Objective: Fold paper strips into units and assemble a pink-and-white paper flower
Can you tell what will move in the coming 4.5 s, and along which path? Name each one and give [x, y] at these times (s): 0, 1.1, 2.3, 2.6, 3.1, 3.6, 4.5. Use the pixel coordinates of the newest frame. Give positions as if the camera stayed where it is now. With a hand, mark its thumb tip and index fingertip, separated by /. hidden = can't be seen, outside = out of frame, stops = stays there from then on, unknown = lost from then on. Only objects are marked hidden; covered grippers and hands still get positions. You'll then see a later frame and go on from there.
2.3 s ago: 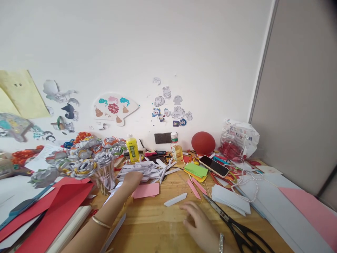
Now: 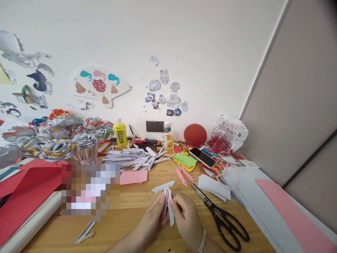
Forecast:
bundle of pink and white folded paper strips: [168, 205] [165, 217] [167, 209] [177, 195] [177, 195] [176, 199] [161, 204]
left hand: [166, 195]/[170, 206] [171, 200]/[171, 218] [170, 199]/[177, 208] [171, 208]/[179, 193] [171, 206]/[178, 195] [171, 206]/[176, 203] [170, 206]/[161, 216]
right hand: [172, 200]/[173, 214] [173, 198]/[168, 182] [177, 188]/[173, 193] [187, 181]/[184, 182] [188, 181]/[185, 181] [184, 184]/[182, 187] [172, 198]/[166, 198]

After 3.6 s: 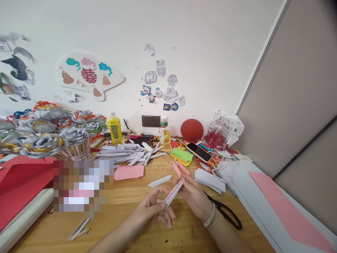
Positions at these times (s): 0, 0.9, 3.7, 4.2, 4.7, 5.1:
bundle of pink and white folded paper strips: [173, 193] [158, 199] hidden hidden [147, 187] [146, 182]
folded white paper strip: hidden hidden [175, 191] [175, 192] [173, 194] [155, 217]
left hand: [168, 200]/[173, 197] [167, 200]/[158, 211] unknown
right hand: [182, 179]/[179, 181] [169, 192]/[163, 192] [173, 188]/[173, 190] [173, 189]/[173, 190] [170, 191]/[169, 188] [155, 216]/[149, 200]

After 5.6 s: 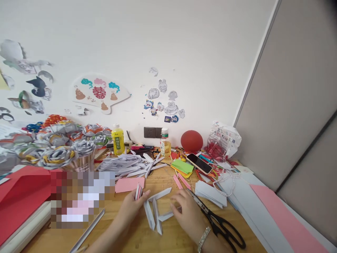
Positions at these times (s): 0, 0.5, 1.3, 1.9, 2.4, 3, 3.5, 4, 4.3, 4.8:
bundle of pink and white folded paper strips: [138, 193] [140, 195] [137, 197] [140, 200] [144, 202] [143, 202] [131, 193] [131, 192] [131, 191] [141, 199]
folded pink paper strip: [178, 183] [178, 182] [155, 202] [157, 204] [154, 201] [156, 201] [147, 195] [145, 196] [144, 195] [154, 208]
folded white paper strip: [166, 217] [166, 217] [166, 217] [166, 217] [166, 217] [166, 217] [166, 217] [152, 213] [160, 195] [155, 193]
folded white paper strip: [150, 215] [150, 215] [150, 215] [150, 215] [150, 215] [150, 215] [150, 215] [168, 196] [167, 206] [164, 230]
left hand: [153, 189]/[142, 199] [151, 188]/[151, 201] [151, 187]/[151, 199] [153, 190]/[156, 197] [157, 194]/[159, 195] [158, 194]/[160, 199] [145, 183]/[147, 189] [144, 183]/[145, 194] [143, 182]/[145, 191] [154, 190]/[156, 205]
right hand: [174, 203]/[169, 201] [181, 188]/[176, 184] [163, 211]/[154, 209] [163, 210]/[153, 200] [160, 212]/[152, 201] [160, 205]/[155, 195] [161, 215]/[163, 209] [168, 215]/[163, 216] [172, 202]/[168, 205] [168, 207]/[161, 196]

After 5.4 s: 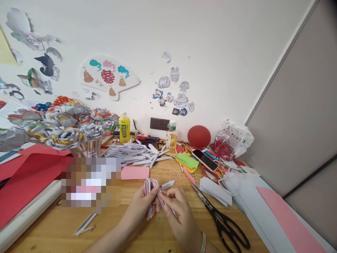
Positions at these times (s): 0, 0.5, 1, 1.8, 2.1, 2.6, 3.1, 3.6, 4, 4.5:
bundle of pink and white folded paper strips: [148, 193] [147, 194] [143, 188] [151, 193] [154, 195] [159, 199] [156, 199] [151, 197] [149, 195] [148, 195]
folded pink paper strip: [161, 200] [160, 200] [155, 194] [162, 207] [165, 207] hidden hidden hidden hidden hidden
folded white paper strip: [164, 200] [162, 198] [157, 193] hidden hidden hidden hidden hidden hidden hidden
folded white paper strip: [175, 224] [175, 224] [173, 213] [168, 194] [168, 195] [170, 213] [168, 217] [163, 207] [159, 201] [159, 199]
left hand: [162, 183]/[159, 198] [159, 181]/[158, 195] [155, 176]/[157, 188] [164, 186]/[163, 199] [169, 192]/[164, 201] [173, 201]/[169, 206] [170, 194]/[167, 202] [163, 186]/[161, 200] [159, 185]/[158, 198] [159, 184]/[156, 186]
right hand: [166, 205]/[156, 197] [164, 207]/[159, 192] [174, 210]/[174, 209] [172, 197]/[166, 196] [171, 197]/[169, 206] [169, 201]/[167, 196] [166, 204]/[160, 191] [166, 207]/[164, 186] [162, 214]/[161, 188] [164, 212]/[161, 189]

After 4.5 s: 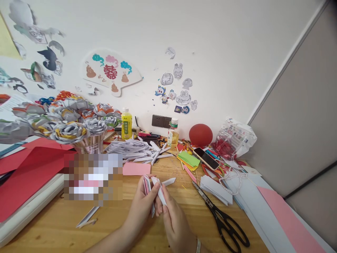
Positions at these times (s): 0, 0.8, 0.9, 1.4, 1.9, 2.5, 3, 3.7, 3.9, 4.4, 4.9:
bundle of pink and white folded paper strips: [149, 190] [151, 191] [151, 191] [149, 191] [150, 191] [144, 184] [154, 190] [156, 191] [159, 193] [164, 200] [166, 207]
folded white paper strip: [161, 195] [162, 195] [163, 195] [162, 195] [163, 196] [160, 189] [164, 204] [168, 188] hidden hidden hidden
left hand: [160, 180]/[157, 182] [164, 182]/[159, 180] [165, 182]/[159, 179] [164, 183]/[157, 180] [164, 184]/[157, 183] [158, 175]/[152, 177] [166, 184]/[160, 183] [169, 186]/[174, 191] [170, 188]/[177, 191] [174, 203]/[171, 214] [175, 198]/[173, 212]
right hand: [164, 208]/[162, 185] [166, 206]/[163, 185] [166, 206]/[163, 185] [165, 208]/[163, 187] [166, 206]/[163, 187] [166, 202]/[162, 188] [165, 200]/[168, 209] [169, 193]/[170, 207] [164, 195]/[164, 210] [168, 195]/[165, 197] [174, 189]/[175, 197]

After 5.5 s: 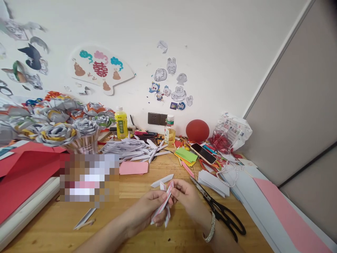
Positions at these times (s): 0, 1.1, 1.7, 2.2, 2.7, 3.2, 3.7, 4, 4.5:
bundle of pink and white folded paper strips: [163, 202] [161, 203] [161, 198] [160, 199] [168, 203] [167, 215] [169, 202] [169, 200] [169, 193]
left hand: [171, 193]/[171, 207] [170, 189]/[171, 198] [168, 187]/[168, 196] [168, 186]/[167, 197] [174, 196]/[172, 214] [169, 212]/[172, 231] [170, 195]/[174, 197] [175, 200]/[176, 211] [175, 199]/[172, 210]
right hand: [169, 188]/[167, 190] [157, 225]/[163, 176] [157, 221]/[165, 176] [156, 221]/[165, 176] [174, 188]/[174, 194] [166, 205]/[166, 210] [176, 186]/[177, 193] [172, 187]/[173, 192] [172, 187]/[172, 175]

